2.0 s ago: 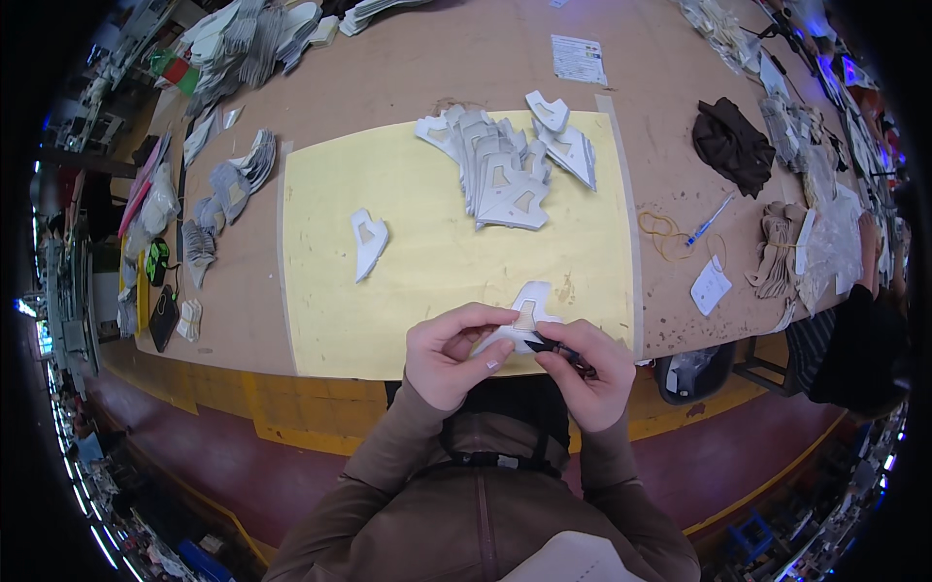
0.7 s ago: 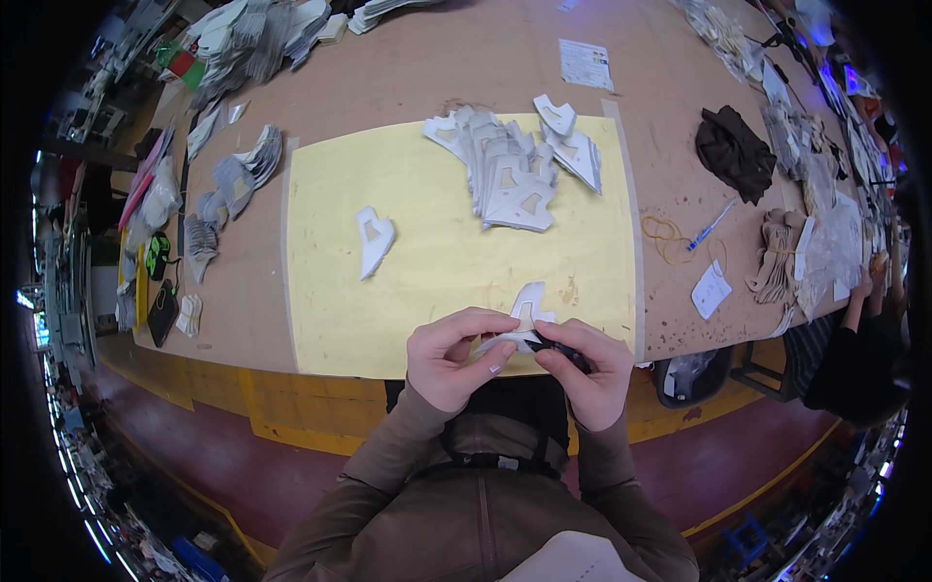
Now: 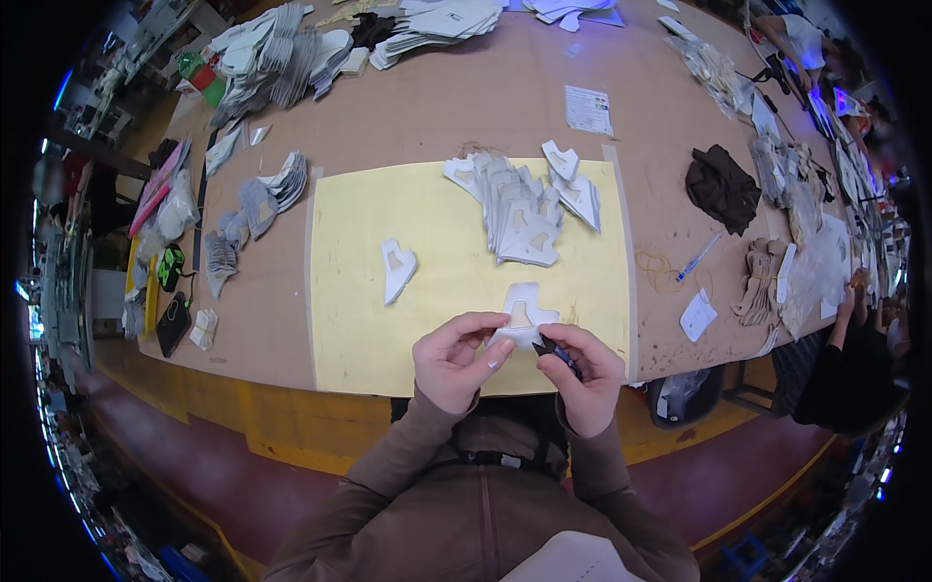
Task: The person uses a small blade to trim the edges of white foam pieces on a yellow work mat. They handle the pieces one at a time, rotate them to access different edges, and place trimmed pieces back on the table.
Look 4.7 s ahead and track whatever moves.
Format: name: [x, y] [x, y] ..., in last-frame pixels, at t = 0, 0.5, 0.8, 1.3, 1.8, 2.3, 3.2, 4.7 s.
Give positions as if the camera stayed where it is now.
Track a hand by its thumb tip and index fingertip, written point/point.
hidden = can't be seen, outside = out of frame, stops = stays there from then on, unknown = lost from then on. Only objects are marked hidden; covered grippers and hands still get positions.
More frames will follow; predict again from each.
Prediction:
black thread snips: [561, 356] [545, 355] [559, 350] [644, 309] [634, 320] [599, 346] [535, 347] [537, 354]
white foam piece with cutout: [521, 319] [529, 304] [535, 303] [372, 260] [364, 258] stops
white foam piece with cutout: [398, 268] [398, 268] [398, 268] [359, 278] [368, 282] [357, 285] stops
white foam piece with cutout: [529, 243] [529, 243] [529, 243] [529, 243] [529, 243] [531, 271] [514, 310] [508, 320]
left hand: [506, 350]/[503, 317] [510, 336]/[508, 307] [519, 338]/[517, 310] [392, 283]/[367, 243] [365, 266]/[348, 236] [519, 290]/[513, 273] [505, 348]/[509, 337] [502, 360]/[500, 348]
right hand: [534, 362]/[539, 329] [526, 330]/[528, 315] [541, 335]/[534, 315] [626, 308]/[632, 288] [621, 321]/[626, 299] [579, 347]/[585, 320] [524, 352]/[524, 320] [522, 359]/[519, 327]

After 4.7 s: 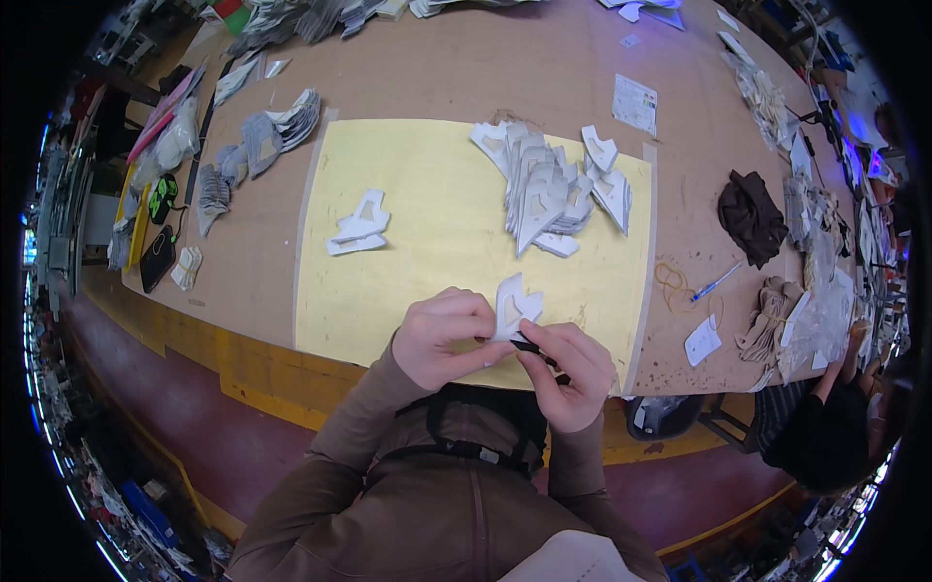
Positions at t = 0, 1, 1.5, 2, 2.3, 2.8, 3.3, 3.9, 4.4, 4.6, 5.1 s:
black thread snips: [539, 352] [539, 343] [539, 343] [517, 337] [503, 356] [527, 363] [544, 340] [562, 339] [574, 348] [575, 344] [596, 332]
white foam piece with cutout: [514, 310] [517, 303] [527, 304] [522, 298] [408, 238] stops
white foam piece with cutout: hidden hidden hidden hidden [541, 205] [537, 207] [521, 277] [522, 315] [514, 308] [517, 323] [501, 292]
white foam piece with cutout: hidden hidden hidden hidden hidden hidden [524, 280] [525, 318] [517, 314] [524, 329] [562, 263]
left hand: [500, 351]/[500, 339] [510, 344]/[497, 340] [510, 336]/[504, 331] [501, 314]/[502, 300] [397, 262]/[395, 232] [527, 238]/[509, 223] [503, 305]/[493, 280] [502, 326]/[497, 324] [486, 320]/[482, 319] [496, 336]/[493, 333] [480, 309]/[471, 306]
right hand: [521, 354]/[526, 320] [523, 349]/[529, 312] [526, 347]/[523, 320] [508, 352]/[494, 324] [508, 362]/[495, 329] [523, 368]/[519, 340] [532, 348]/[533, 314] [544, 344]/[548, 311] [546, 347]/[563, 300] [540, 332]/[556, 311] [567, 329]/[585, 289]

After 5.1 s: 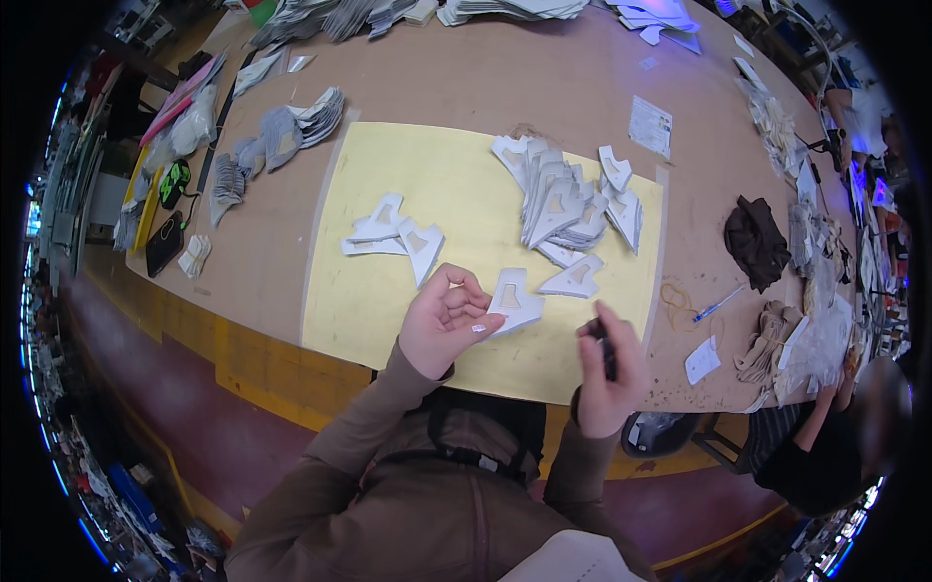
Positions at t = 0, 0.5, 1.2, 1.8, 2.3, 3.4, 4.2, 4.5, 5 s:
black thread snips: [603, 346] [538, 346] [538, 351] [543, 348] [561, 350] [559, 366] [541, 370] stops
white foam piece with cutout: [513, 303] [524, 307] [525, 313] [529, 309] [533, 308] [530, 344] [524, 344] stops
left hand: [490, 319]/[482, 315] [505, 343]/[516, 312] [507, 354]/[516, 320] [516, 348]/[523, 312] [517, 344]/[525, 313] [508, 353]/[528, 320] [502, 350]/[508, 303] [504, 351]/[508, 309] [498, 350]/[502, 304]
right hand: [575, 342]/[595, 305] [526, 355]/[536, 320] [527, 359]/[536, 326] [527, 356]/[539, 322] [530, 352]/[533, 327] [545, 373]/[551, 334] [530, 379]/[534, 345] stops

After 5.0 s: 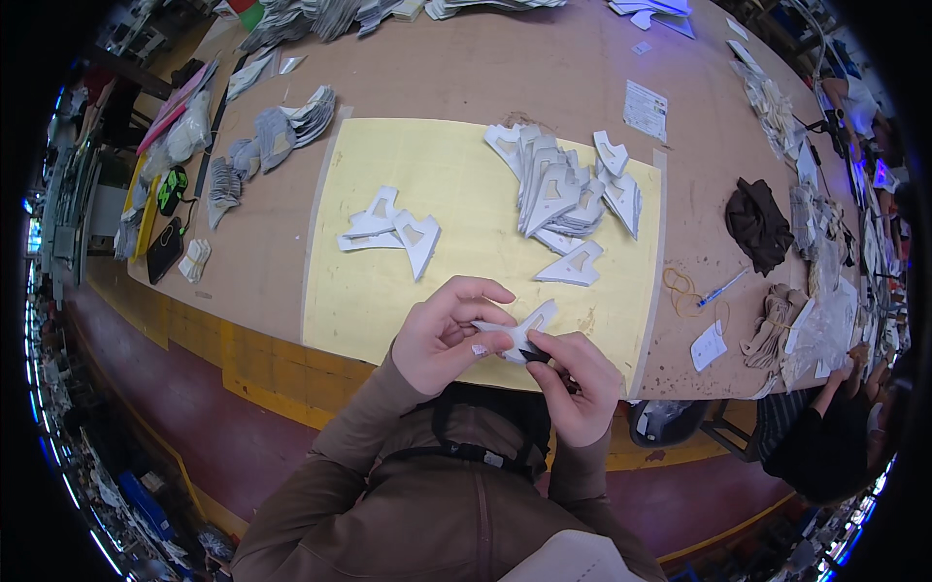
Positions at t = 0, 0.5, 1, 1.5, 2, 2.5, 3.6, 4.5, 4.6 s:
black thread snips: [545, 358] [547, 357] [565, 365] [560, 354] [557, 359] [574, 356] [585, 375] [558, 394] [558, 394]
white foam piece with cutout: [523, 332] [522, 331] [533, 323] [535, 329] [535, 325] [540, 330] [549, 327] [546, 336] [546, 336]
left hand: [499, 340]/[501, 293] [502, 340]/[503, 298] [501, 337]/[497, 296] [510, 351]/[514, 318] [515, 347]/[516, 306] [513, 347]/[511, 303] [514, 341]/[507, 297] [514, 359]/[505, 312] [515, 359]/[506, 312]
right hand: [532, 365]/[534, 332] [527, 363]/[536, 328] [536, 360]/[552, 329] [532, 348]/[543, 335] [532, 354]/[545, 333] [542, 352]/[555, 337] [551, 359]/[571, 359] [543, 364]/[551, 367] [544, 364]/[552, 367]

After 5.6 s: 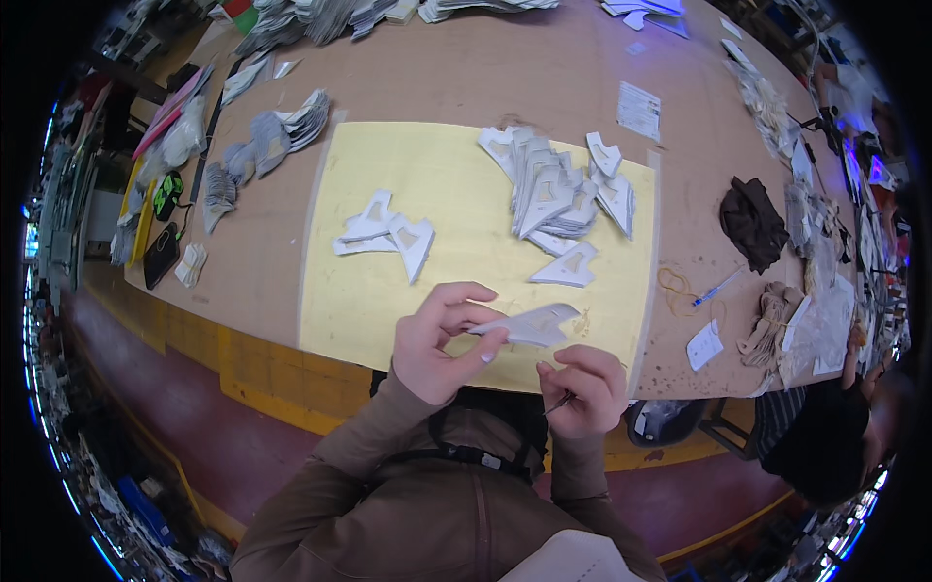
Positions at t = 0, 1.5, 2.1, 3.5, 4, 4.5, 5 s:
black thread snips: [562, 402] [528, 340] [524, 342] [538, 353] [536, 356] [539, 354] [557, 352]
white foam piece with cutout: [533, 326] [407, 259] stops
white foam piece with cutout: [568, 268] [501, 321] [511, 320] [515, 328] [511, 334] [509, 332] [517, 347]
left hand: [494, 336]/[482, 293] [501, 343]/[487, 329] [507, 348]/[489, 338] [496, 343]/[498, 339] [497, 350]/[500, 343] [499, 348]/[503, 339] [503, 355]/[507, 345]
right hand: [544, 361]/[554, 361] [519, 353]/[524, 311] [516, 356]/[518, 325] [528, 360]/[529, 326] [525, 367]/[526, 331] [522, 364]/[525, 331] [533, 358]/[540, 325]

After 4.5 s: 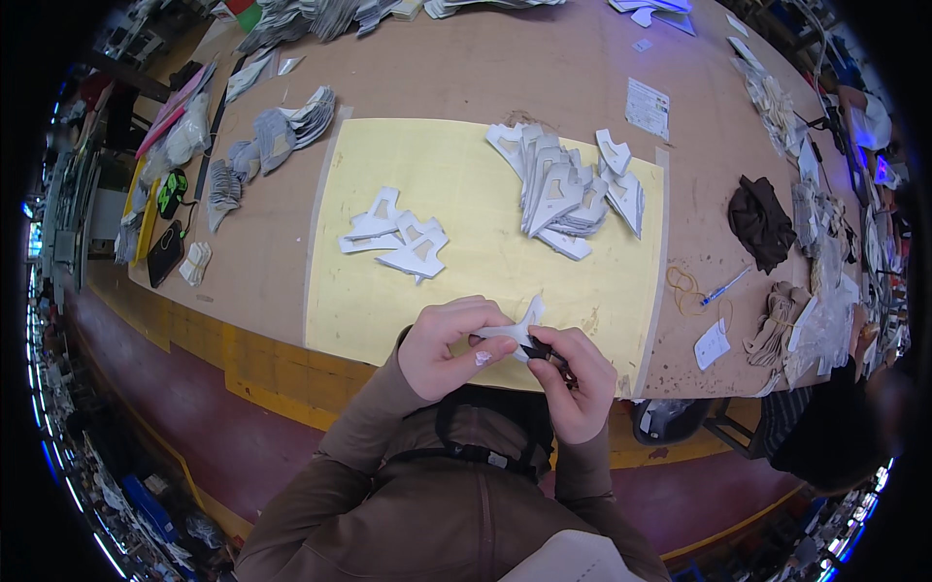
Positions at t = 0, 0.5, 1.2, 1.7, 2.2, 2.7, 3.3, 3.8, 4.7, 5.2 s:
black thread snips: [548, 354] [565, 351] [556, 347] [549, 360] [554, 372] [558, 365] [555, 366] [549, 348] [596, 319] [574, 344]
white foam piece with cutout: [518, 332] [526, 347] [526, 323] [531, 324] [531, 322] [538, 327] [542, 333] [532, 328] [376, 256] [376, 256]
white foam piece with cutout: hidden hidden hidden hidden hidden [555, 197] [555, 197] [555, 197] [553, 196] [534, 280]
left hand: [508, 348]/[512, 339] [512, 354]/[516, 344] [506, 347]/[511, 336] [509, 338]/[511, 331] [509, 336]/[510, 327] [517, 348]/[521, 334] [520, 352]/[525, 338] [512, 344]/[518, 332] [555, 220]/[541, 180] [509, 290]/[510, 270]
right hand: [530, 364]/[534, 330] [542, 358]/[549, 324] [536, 355]/[527, 337] [531, 370]/[531, 352] [525, 371]/[531, 339] [535, 347]/[546, 332] [526, 356]/[545, 341] [527, 348]/[540, 332] [573, 310]/[582, 305] [556, 338]/[567, 309]

